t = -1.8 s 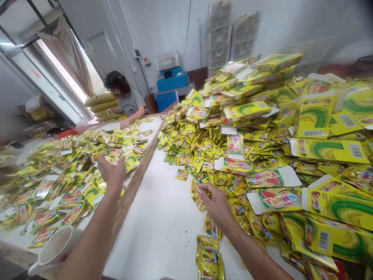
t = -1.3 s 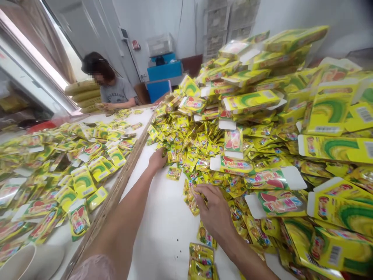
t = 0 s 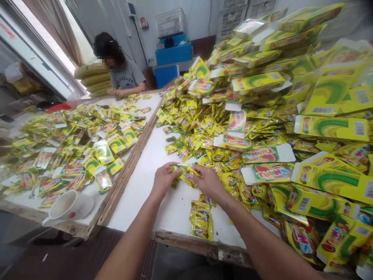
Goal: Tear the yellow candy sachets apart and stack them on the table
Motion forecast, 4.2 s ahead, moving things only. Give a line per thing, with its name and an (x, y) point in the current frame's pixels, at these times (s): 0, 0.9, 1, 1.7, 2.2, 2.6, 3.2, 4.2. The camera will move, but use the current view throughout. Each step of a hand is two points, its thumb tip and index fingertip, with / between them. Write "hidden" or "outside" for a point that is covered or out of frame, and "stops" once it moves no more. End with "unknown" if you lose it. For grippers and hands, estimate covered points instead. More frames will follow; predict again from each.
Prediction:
bunch of yellow candy sachets: (186, 175) (185, 175) (187, 177) (194, 172) outside outside (258, 149) (171, 192)
small green sachets: (175, 180) hidden hidden (169, 175) stops
bunch of yellow candy boxes: (321, 198) (321, 198) (321, 198) (321, 198) (321, 198) (302, 202) (219, 164) (215, 193)
left hand: (183, 171)/(179, 164) (179, 167)/(177, 167) (180, 170)/(178, 168) (181, 175)/(174, 166) (304, 258)/(260, 205) (340, 244)/(281, 186) (209, 160)/(204, 160) (156, 193)/(161, 195)
right hand: (187, 175)/(188, 177) (189, 170)/(187, 165) (187, 176)/(184, 171) (190, 178)/(189, 167) outside unknown

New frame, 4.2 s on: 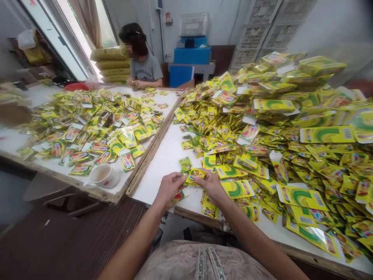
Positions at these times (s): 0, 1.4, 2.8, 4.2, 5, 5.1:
bunch of yellow candy sachets: (195, 177) (195, 181) (185, 175) hidden hidden hidden
bunch of yellow candy sachets: hidden hidden hidden (210, 199) (198, 181) (194, 184)
left hand: (186, 175)/(185, 179) (175, 199)/(171, 184) (182, 186)/(181, 180) unknown
right hand: (192, 176)/(192, 172) (195, 179)/(194, 177) (186, 179)/(185, 180) (210, 196)/(208, 193) (202, 172)/(199, 176) (199, 174)/(196, 178)

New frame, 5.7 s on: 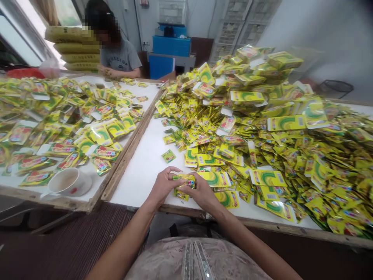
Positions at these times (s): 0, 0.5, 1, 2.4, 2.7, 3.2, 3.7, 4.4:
bunch of yellow candy sachets: (184, 180) (254, 175) (219, 164) (191, 175) hidden hidden hidden hidden
yellow candy box: (214, 179) (220, 179) (194, 179) (181, 185) (180, 187) (175, 195) hidden hidden
bunch of yellow candy sachets: hidden hidden hidden hidden hidden hidden (202, 179) (183, 177)
left hand: (187, 180)/(180, 172) (216, 191)/(220, 172) (195, 172)/(194, 167) (181, 178)/(184, 174) (178, 178)/(181, 175) (177, 181)/(180, 178) unknown
right hand: (181, 184)/(186, 177) (247, 176)/(246, 174) (219, 164)/(216, 164) (192, 174)/(189, 173) (189, 176)/(188, 173) (180, 184)/(178, 178) (200, 176)/(200, 168) (182, 187)/(177, 177)

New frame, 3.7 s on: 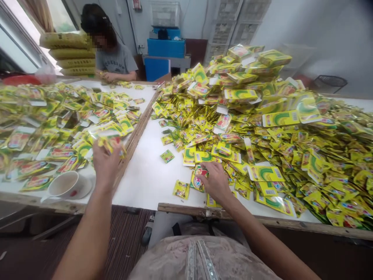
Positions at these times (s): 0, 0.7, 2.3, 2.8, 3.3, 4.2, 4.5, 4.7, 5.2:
bunch of yellow candy sachets: (199, 177) (181, 176) (177, 172) hidden hidden (183, 167) (190, 154) (186, 156) (181, 159)
yellow candy box: hidden hidden hidden hidden (173, 163) (167, 176) (171, 177) (169, 176) (173, 179)
right hand: (198, 175)/(197, 167) (181, 186)/(175, 177) (182, 166)/(185, 169) unknown

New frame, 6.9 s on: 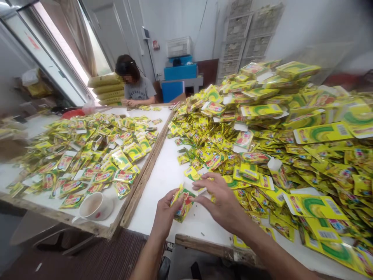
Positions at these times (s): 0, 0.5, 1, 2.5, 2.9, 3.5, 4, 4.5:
yellow candy box: (183, 203) (183, 209) (132, 164) hidden hidden hidden hidden hidden
yellow candy box: (193, 176) (193, 176) (189, 172) (168, 191) (160, 184) (158, 182) (159, 202) (161, 210)
small green sachet: hidden hidden (181, 157) (181, 157) (181, 157) (178, 157) (175, 185) hidden
left hand: (183, 196)/(184, 189) (182, 201)/(188, 195) (142, 162)/(127, 150) (170, 193)/(172, 185) (164, 186)/(163, 177) (163, 186)/(161, 178) (167, 200)/(169, 187) (173, 202)/(174, 191)
right hand: (194, 196)/(191, 189) (188, 200)/(183, 192) (194, 182)/(194, 164) (178, 178)/(181, 180) (171, 167)/(172, 169) (176, 154)/(175, 156) (170, 183)/(173, 187) (179, 193)/(177, 192)

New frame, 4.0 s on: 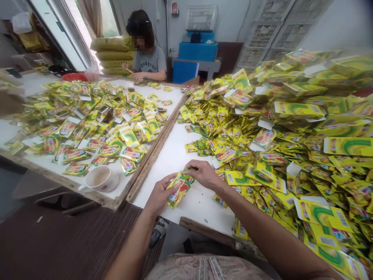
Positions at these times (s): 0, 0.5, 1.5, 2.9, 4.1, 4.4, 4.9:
yellow candy box: (180, 190) (183, 195) (142, 136) hidden hidden hidden hidden
bunch of yellow and green sachets: hidden hidden (194, 147) (205, 186) (234, 207) (295, 217) (311, 236)
left hand: (180, 187)/(180, 174) (186, 190)/(186, 179) (154, 138)/(145, 131) (207, 188)/(201, 181) (237, 205)/(228, 196) (255, 219)/(245, 204) (228, 206)/(227, 196)
right hand: (184, 171)/(185, 174) (193, 182)/(190, 181) (198, 147)/(198, 139) (207, 182)/(207, 176) (237, 202)/(234, 198) (286, 214)/(280, 206) (306, 231)/(295, 226)

